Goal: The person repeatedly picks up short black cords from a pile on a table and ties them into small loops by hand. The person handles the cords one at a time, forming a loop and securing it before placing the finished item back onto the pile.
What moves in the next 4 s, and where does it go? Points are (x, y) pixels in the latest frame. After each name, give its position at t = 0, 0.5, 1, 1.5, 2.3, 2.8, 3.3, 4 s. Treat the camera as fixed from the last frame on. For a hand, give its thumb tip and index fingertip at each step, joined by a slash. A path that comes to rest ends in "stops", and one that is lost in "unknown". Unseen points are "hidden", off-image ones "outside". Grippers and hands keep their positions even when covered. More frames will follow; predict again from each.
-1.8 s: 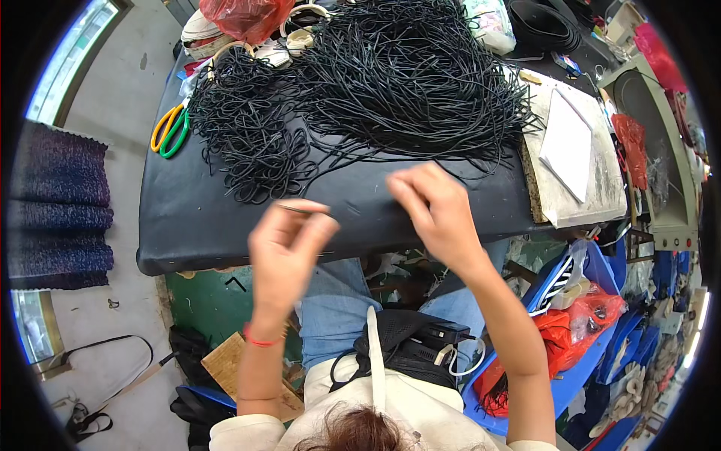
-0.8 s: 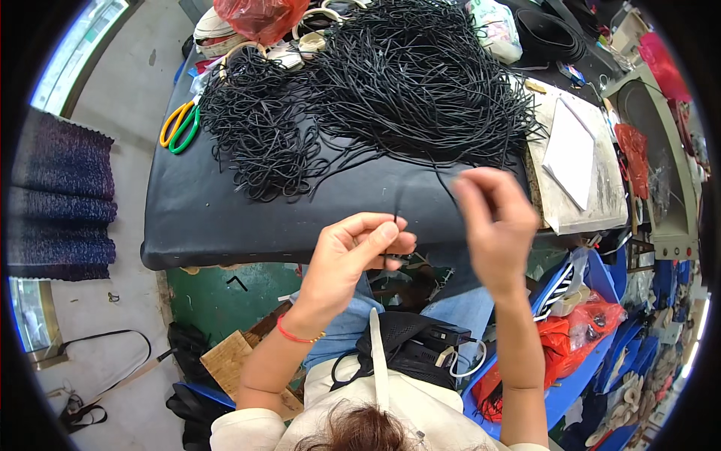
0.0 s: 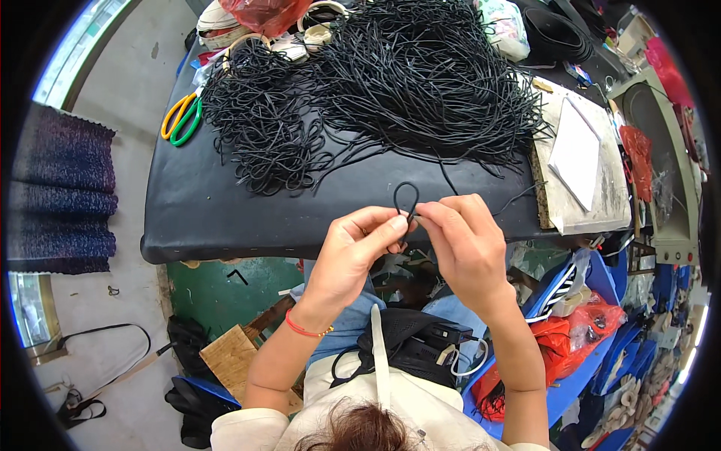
short black cord: (407, 205) (407, 216) (411, 224) (420, 227) (427, 247) (425, 252) (433, 255) (437, 261)
left hand: (398, 222)/(407, 216) (392, 228)/(396, 225) (401, 231)/(410, 215) (408, 242)/(405, 225) (420, 260)/(419, 249) (414, 267)/(421, 266) (432, 264)/(424, 262) (429, 276)/(431, 261)
right hand: (428, 221)/(429, 209) (444, 245)/(441, 232) (428, 257)/(420, 241) (416, 240)/(421, 244) (444, 209)/(440, 218) (434, 222)/(434, 245) (435, 231)/(437, 250) (443, 223)/(447, 249)

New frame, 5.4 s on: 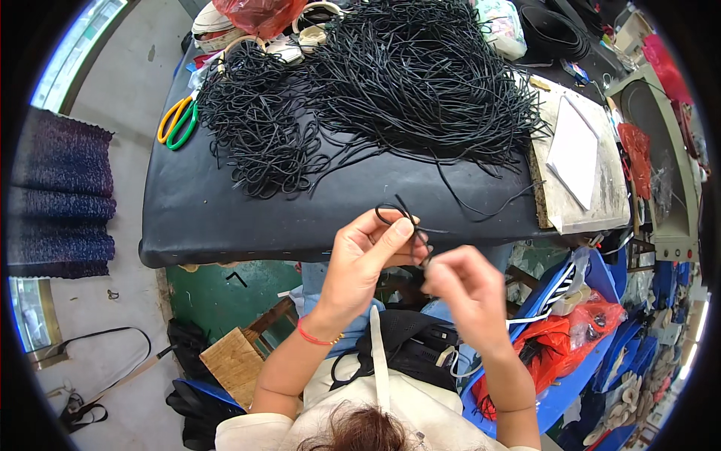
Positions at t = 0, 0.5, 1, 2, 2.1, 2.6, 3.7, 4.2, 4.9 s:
short black cord: (410, 223) (427, 264) (434, 261) (431, 239) (430, 247) (423, 251) hidden hidden hidden
short black cord: (469, 209) (469, 209) (469, 209) (469, 209) (469, 209) (469, 209) (443, 191) (385, 207) (416, 233)
left hand: (404, 224)/(416, 224) (425, 260)/(436, 261) (426, 260)/(436, 251) (419, 241)/(427, 243) (426, 254)/(433, 254) (407, 255)/(407, 250) (420, 239)/(428, 233) (382, 205)/(397, 205) (413, 234)/(423, 238)
right hand: (436, 266)/(434, 265) (442, 240)/(432, 244) (452, 232)/(438, 235) (453, 229)/(439, 230) (440, 231)/(433, 239) (437, 230)/(440, 245) (472, 204)/(481, 192) (435, 236)/(437, 218) (437, 244)/(434, 228)

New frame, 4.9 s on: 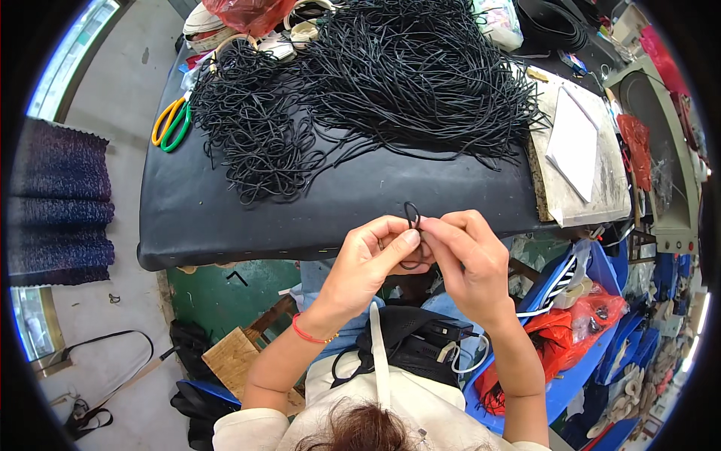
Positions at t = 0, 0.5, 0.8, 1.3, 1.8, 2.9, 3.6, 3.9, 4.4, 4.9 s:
short black cord: (415, 230) (425, 236) (418, 230) (421, 230) (431, 262) (439, 245) (421, 239) (413, 231) (435, 258) (430, 231)
left hand: (412, 231)/(422, 235) (413, 240)/(422, 218) (408, 233)/(416, 220) (411, 243)/(406, 219) (421, 273)/(416, 223) (430, 258)/(428, 253) (413, 238)/(418, 243) (406, 224)/(421, 223) (429, 256)/(442, 255) (421, 240)/(426, 232)
right hand: (437, 241)/(433, 224) (440, 236)/(436, 230) (424, 268)/(416, 251) (421, 243)/(431, 237) (436, 219)/(433, 227) (446, 212)/(446, 225) (432, 254)/(425, 240) (444, 255)/(444, 239) (446, 224)/(434, 240) (440, 243)/(438, 234)

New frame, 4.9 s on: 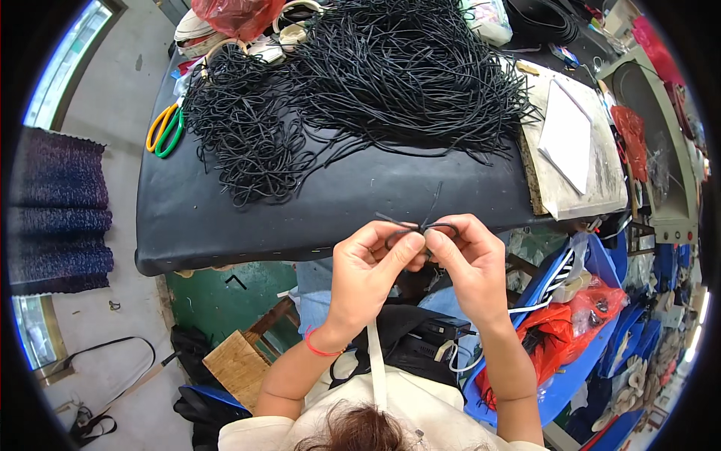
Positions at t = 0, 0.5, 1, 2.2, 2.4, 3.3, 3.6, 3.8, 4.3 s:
short black cord: (421, 229) (418, 247) (415, 229) (426, 240) (433, 245) hidden hidden hidden hidden
short black cord: hidden hidden hidden hidden hidden hidden hidden (398, 147) (377, 174)
left hand: (413, 238)/(418, 230) (414, 256)/(416, 251) (424, 239)/(428, 218) (426, 250)/(429, 251) (428, 256)/(431, 256) (265, 153)/(239, 137) (359, 164)/(366, 140) (366, 178)/(371, 156) (371, 211)/(383, 205)
right hand: (433, 241)/(430, 231) (432, 256)/(422, 248) (440, 220)/(433, 235) (438, 224)/(442, 245) (439, 219)/(443, 241) (413, 132)/(415, 126) (408, 132)/(408, 126) (418, 144)/(411, 132) (424, 174)/(422, 159)

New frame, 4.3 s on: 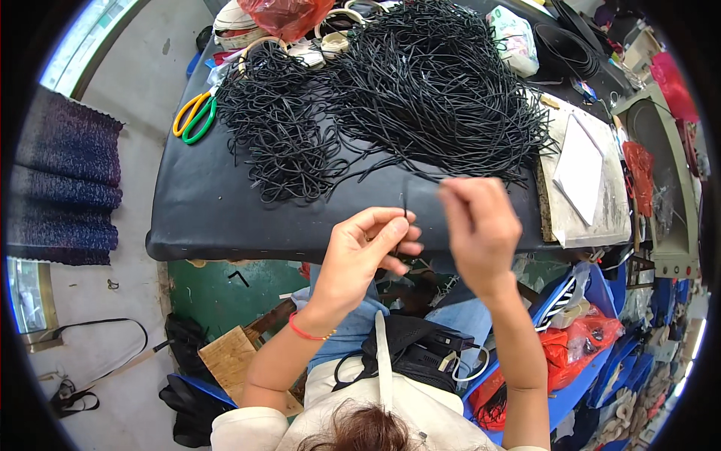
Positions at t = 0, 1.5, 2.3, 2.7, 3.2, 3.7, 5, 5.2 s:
short black cord: (409, 188) (421, 226) (430, 227) (420, 254) (429, 261) (429, 258) (433, 246) (432, 247)
left hand: (400, 223)/(410, 218) (410, 237)/(421, 222) (413, 241)/(412, 227) (416, 261)/(408, 224) (418, 269)/(410, 230) (423, 265)/(423, 266) (427, 252)/(430, 253) (427, 250)/(430, 255)
right hand: (452, 194)/(453, 180) (435, 256)/(428, 243) (421, 243)/(433, 247) (428, 241)/(429, 234) (439, 227)/(434, 234) (437, 237)/(431, 249) (443, 251)/(438, 252) (443, 257)/(435, 252)

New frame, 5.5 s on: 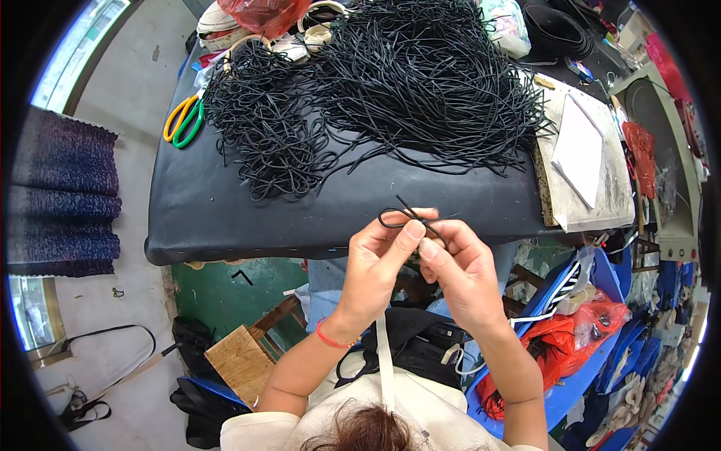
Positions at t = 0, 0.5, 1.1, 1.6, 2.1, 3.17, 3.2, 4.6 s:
short black cord: (415, 220) (432, 252) (425, 225) (440, 250) (432, 242) hidden hidden hidden
short black cord: hidden hidden hidden hidden hidden (435, 211) (437, 209) (427, 234)
left hand: (412, 223)/(425, 215) (427, 242)/(440, 244) (415, 230)/(424, 222) (436, 258)/(440, 250) (432, 248)/(436, 253) (396, 232)/(402, 216) (398, 234)/(403, 218) (414, 260)/(419, 247)
right hand: (431, 245)/(426, 236) (444, 216)/(433, 231) (450, 225)/(438, 231) (446, 232)/(453, 245) (445, 232)/(441, 241) (463, 208)/(469, 194) (469, 203)/(476, 190) (444, 229)/(442, 218)

